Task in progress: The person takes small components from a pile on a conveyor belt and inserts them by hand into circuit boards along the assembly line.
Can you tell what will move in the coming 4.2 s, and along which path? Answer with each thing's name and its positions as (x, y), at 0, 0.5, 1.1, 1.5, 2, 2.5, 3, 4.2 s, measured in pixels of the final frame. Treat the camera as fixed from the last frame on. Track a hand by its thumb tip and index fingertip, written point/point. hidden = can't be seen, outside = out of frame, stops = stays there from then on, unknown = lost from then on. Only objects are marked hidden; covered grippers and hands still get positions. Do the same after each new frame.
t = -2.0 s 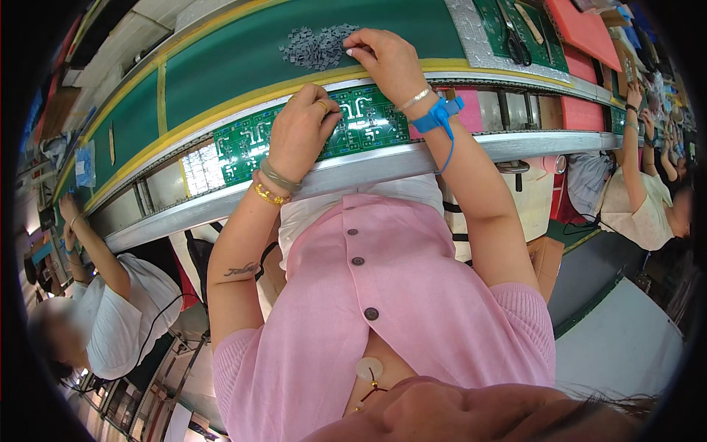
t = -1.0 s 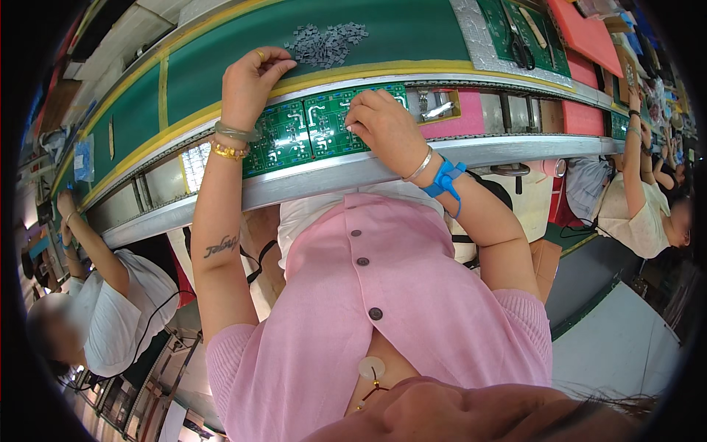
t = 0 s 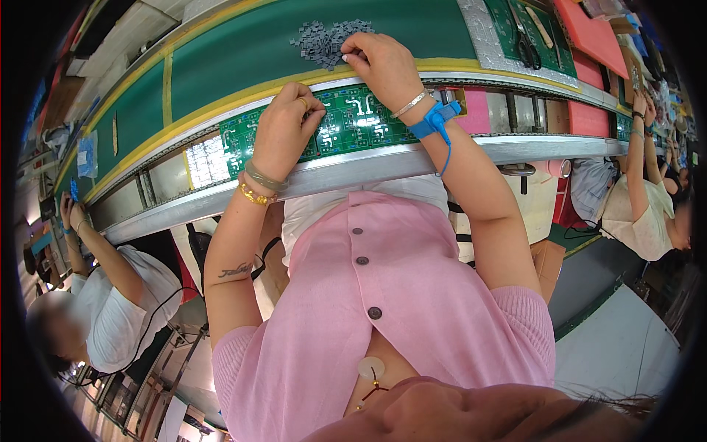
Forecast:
green circuit board panel: (318, 127) (318, 127) (318, 127) (318, 125) (346, 118) (370, 116) stops
left hand: (321, 116)/(319, 111) (305, 63)/(301, 56) (283, 55)/(281, 49) (228, 134)/(230, 126) (316, 123)/(314, 116) (330, 114)/(328, 108) (288, 61)/(285, 55) (330, 114)/(328, 108)
right hand: (347, 58)/(350, 51) (345, 125)/(344, 118) (339, 129)/(339, 127) (345, 99)/(340, 92) (336, 73)/(339, 67) (342, 66)/(342, 57) (347, 128)/(346, 123) (328, 71)/(327, 66)

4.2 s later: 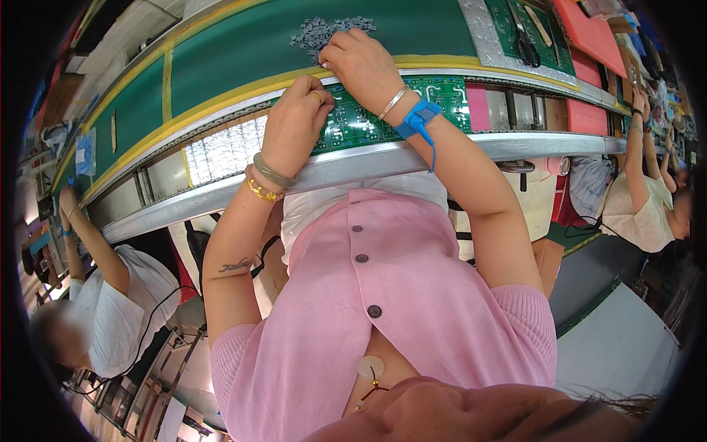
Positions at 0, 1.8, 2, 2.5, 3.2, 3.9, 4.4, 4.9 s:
green circuit board panel: (370, 113) (370, 113) (370, 113) (378, 113) (392, 110) (392, 110) (392, 110) (402, 111)
left hand: (331, 110)/(329, 104) (313, 65)/(306, 60) (308, 74)/(304, 65) (290, 129)/(292, 122) (329, 110)/(329, 105) (336, 123)/(339, 115) (303, 130)/(309, 121) (317, 125)/(318, 119)
right hand: (329, 67)/(329, 62) (351, 121)/(349, 114) (349, 123)/(347, 118) (340, 70)/(336, 64) (330, 66)/(332, 60) (357, 112)/(353, 104) (344, 124)/(342, 118) (337, 74)/(329, 67)

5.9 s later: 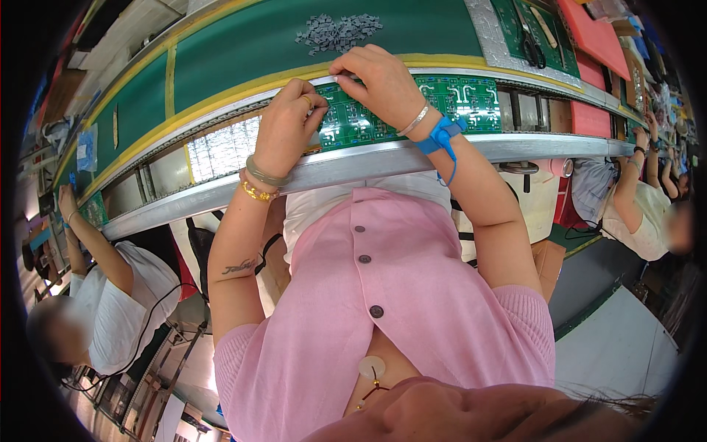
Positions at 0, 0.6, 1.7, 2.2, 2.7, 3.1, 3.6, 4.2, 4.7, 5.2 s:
green circuit board panel: (407, 109) (407, 109) (411, 103) (423, 105) (540, 115) (585, 120) (605, 128) stops
left hand: (325, 112)/(323, 106) (313, 54)/(308, 49) (315, 44)/(314, 37) (307, 42)/(309, 36) (294, 42)/(296, 37) (290, 41)/(294, 37) (290, 41)/(294, 37) (299, 46)/(301, 40) (297, 43)/(298, 38) (290, 43)/(292, 38)
right hand: (340, 80)/(340, 72) (344, 121)/(341, 117) (346, 125)/(339, 118) (313, 182)/(300, 145) (443, 133)/(448, 110) (523, 111)/(527, 100) (556, 101)/(559, 101) (370, 21)/(369, 2) (340, 23)/(332, 8) (332, 47)/(333, 21)

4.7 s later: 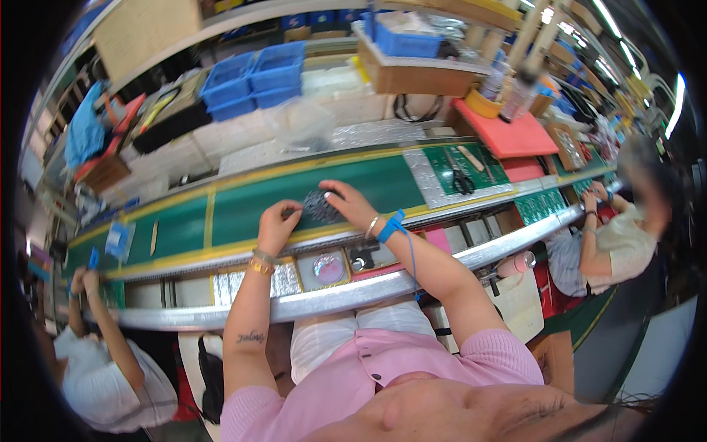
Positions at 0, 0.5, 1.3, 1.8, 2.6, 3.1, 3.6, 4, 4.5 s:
right hand: (326, 198)/(320, 187) (322, 217)/(321, 197) (322, 211)/(325, 206) (329, 201)/(332, 196) (332, 200)/(332, 193) (330, 201)/(333, 199) (328, 200)/(333, 199) (330, 197)/(330, 193) (337, 193)/(337, 189)

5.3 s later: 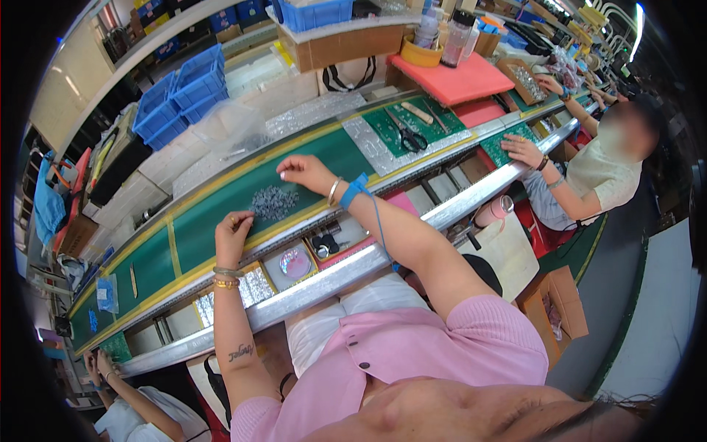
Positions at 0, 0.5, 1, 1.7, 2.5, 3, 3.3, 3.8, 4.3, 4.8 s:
green circuit board panel: (114, 349) (114, 349) (114, 349) (177, 309) (275, 268) stops
left hand: (250, 219)/(251, 215) (251, 219)/(252, 216) (229, 236)/(230, 231) (165, 327)/(161, 326) (257, 304)/(257, 298) (271, 280)/(268, 275) (269, 275)/(267, 271) (287, 252)/(283, 250) (288, 254)/(286, 251) (281, 224)/(277, 218)
right hand: (282, 178)/(278, 173) (306, 157)/(300, 156) (304, 165)/(297, 165) (351, 164)/(342, 160) (332, 227)/(331, 224) (328, 232)/(327, 228) (324, 221)/(321, 216) (298, 196)/(300, 192) (300, 187)/(298, 183) (303, 193)/(300, 190)

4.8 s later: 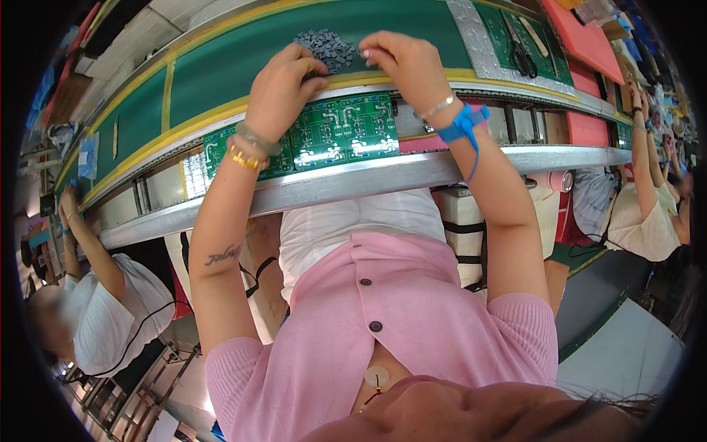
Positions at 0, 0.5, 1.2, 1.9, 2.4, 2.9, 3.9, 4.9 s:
small gray component: hidden hidden (356, 53) (361, 48) (344, 66) (344, 71) hidden hidden
left hand: (322, 82)/(320, 73) (321, 65)/(322, 60) (295, 126)/(291, 122) (297, 126)/(293, 120) (327, 74)/(330, 59) (333, 75)/(336, 67) (255, 49)/(264, 43) (294, 65)/(290, 58)
right hand: (370, 52)/(366, 47) (363, 115)/(363, 110) (365, 53)/(365, 47) (368, 48)/(366, 41) (349, 67)/(346, 66) (352, 69)/(343, 75) (496, 309)/(498, 311) (342, 63)/(345, 54)

